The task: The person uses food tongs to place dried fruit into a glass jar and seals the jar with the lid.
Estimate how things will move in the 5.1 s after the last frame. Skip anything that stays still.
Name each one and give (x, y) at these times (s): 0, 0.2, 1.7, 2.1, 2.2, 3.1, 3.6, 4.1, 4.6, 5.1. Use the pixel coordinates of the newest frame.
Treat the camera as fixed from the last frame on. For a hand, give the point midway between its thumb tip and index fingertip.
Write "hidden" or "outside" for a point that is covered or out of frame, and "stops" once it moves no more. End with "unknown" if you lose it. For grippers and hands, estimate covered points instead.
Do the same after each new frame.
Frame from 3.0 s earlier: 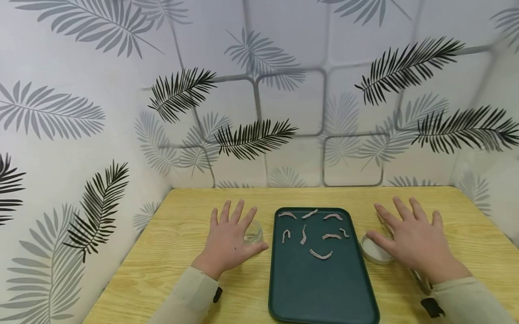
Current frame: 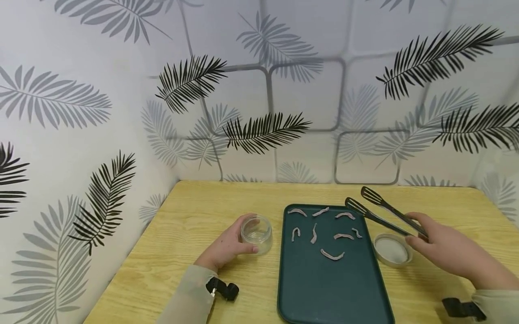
metal food tongs: (391, 219) (374, 224) (350, 237) (350, 234) (348, 233) (321, 223) (300, 218) (293, 222) (304, 224) (323, 230)
dried fruit strip: (315, 234) (315, 234) (316, 238) (314, 236) (312, 234) (285, 220) (261, 214) (257, 237) hidden hidden
right hand: (393, 221) (376, 227) (355, 236) (355, 234) (353, 232) (332, 225) (311, 219) (305, 222) (315, 224) (330, 229)

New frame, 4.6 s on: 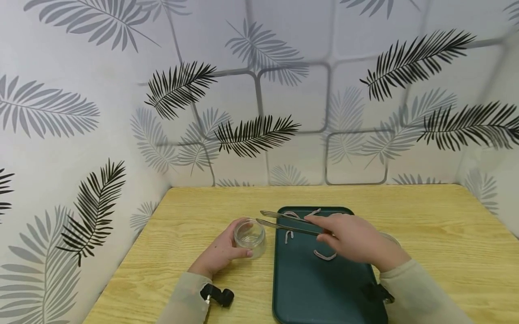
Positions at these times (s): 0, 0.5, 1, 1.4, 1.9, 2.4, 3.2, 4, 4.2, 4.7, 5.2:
metal food tongs: (296, 224) (315, 229) (317, 235) (316, 237) (314, 239) (312, 240) (309, 232) (288, 235) (288, 232) (296, 225) (312, 218)
dried fruit strip: (289, 234) (289, 234) (289, 234) (289, 234) (288, 237) (285, 238) (281, 229) (253, 227) (252, 230) hidden hidden
right hand: (308, 224) (322, 228) (325, 235) (326, 237) (325, 239) (323, 238) (320, 230) (303, 234) (301, 233) (307, 227) (320, 221)

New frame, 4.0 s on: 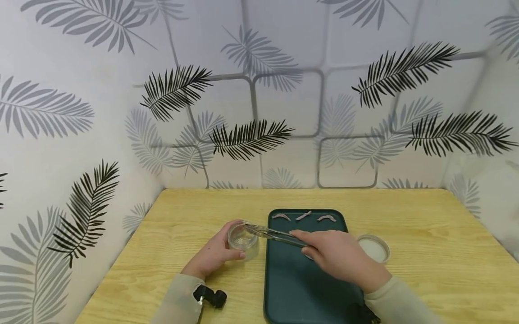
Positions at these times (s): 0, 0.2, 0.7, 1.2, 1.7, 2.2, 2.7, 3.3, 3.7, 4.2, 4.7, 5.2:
metal food tongs: (281, 237) (281, 233) (288, 227) (304, 221) (310, 224) (311, 224) (310, 221) (298, 221) (291, 229) (285, 234) (296, 228) (311, 224)
dried fruit strip: (281, 215) (281, 215) (281, 215) (281, 215) (281, 215) (279, 215) (278, 211) (262, 211) (250, 220) (244, 235) hidden hidden
right hand: (295, 236) (293, 235) (299, 229) (312, 223) (318, 225) (318, 226) (319, 222) (312, 223) (304, 230) (299, 235) (308, 229) (320, 225)

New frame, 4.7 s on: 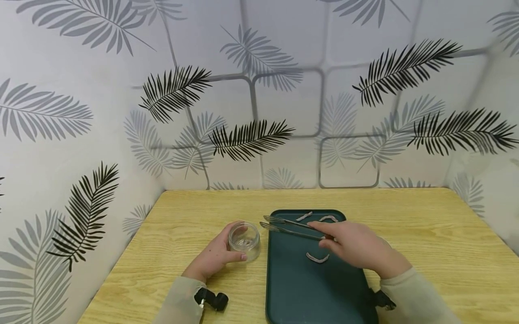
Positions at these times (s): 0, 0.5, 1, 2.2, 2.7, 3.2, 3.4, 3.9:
metal food tongs: (298, 229) (312, 224) (328, 221) (329, 225) (322, 222) (307, 221) (303, 224) (293, 229)
dried fruit strip: (304, 216) (304, 216) (304, 216) (298, 220) (288, 214) (273, 214) (266, 217) (254, 222)
right hand: (309, 230) (322, 225) (334, 222) (336, 225) (330, 221) (319, 223) (314, 225) (306, 230)

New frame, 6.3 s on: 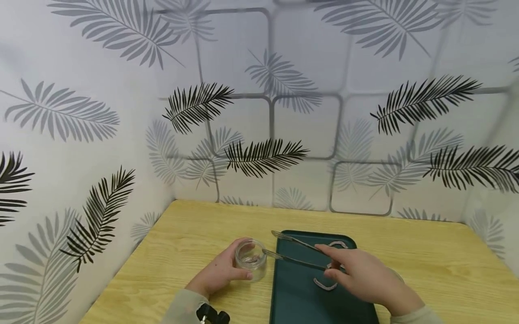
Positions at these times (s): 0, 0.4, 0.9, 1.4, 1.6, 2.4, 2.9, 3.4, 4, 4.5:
metal food tongs: (304, 253) (317, 250) (350, 253) (367, 251) (369, 252) (366, 254) (340, 250) (312, 252) (295, 250) (293, 249)
dried fruit strip: (338, 243) (338, 243) (338, 243) (338, 243) (338, 243) (333, 242) (303, 238) (273, 243) (256, 242) (251, 258)
right hand: (314, 251) (324, 251) (355, 255) (370, 252) (373, 253) (371, 254) (349, 252) (322, 252) (307, 250) (303, 249)

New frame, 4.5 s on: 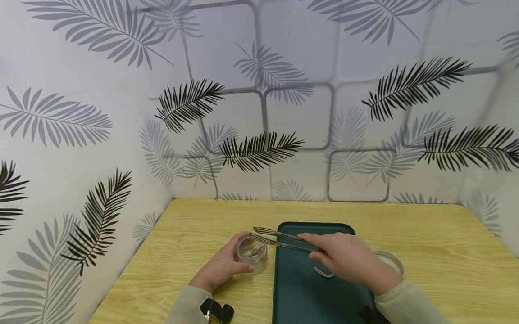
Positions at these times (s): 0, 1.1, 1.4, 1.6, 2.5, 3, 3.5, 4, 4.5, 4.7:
metal food tongs: (290, 240) (335, 249) (352, 252) (359, 251) (363, 256) (360, 251) (329, 244) (293, 241) (283, 240) (286, 241)
pair of dried fruit strips: (339, 252) (339, 252) (339, 252) (339, 252) (337, 253) (333, 249) (302, 242) (264, 241) (252, 253) hidden
right hand: (301, 240) (341, 249) (358, 251) (366, 251) (371, 256) (367, 251) (338, 244) (304, 240) (294, 239) (296, 240)

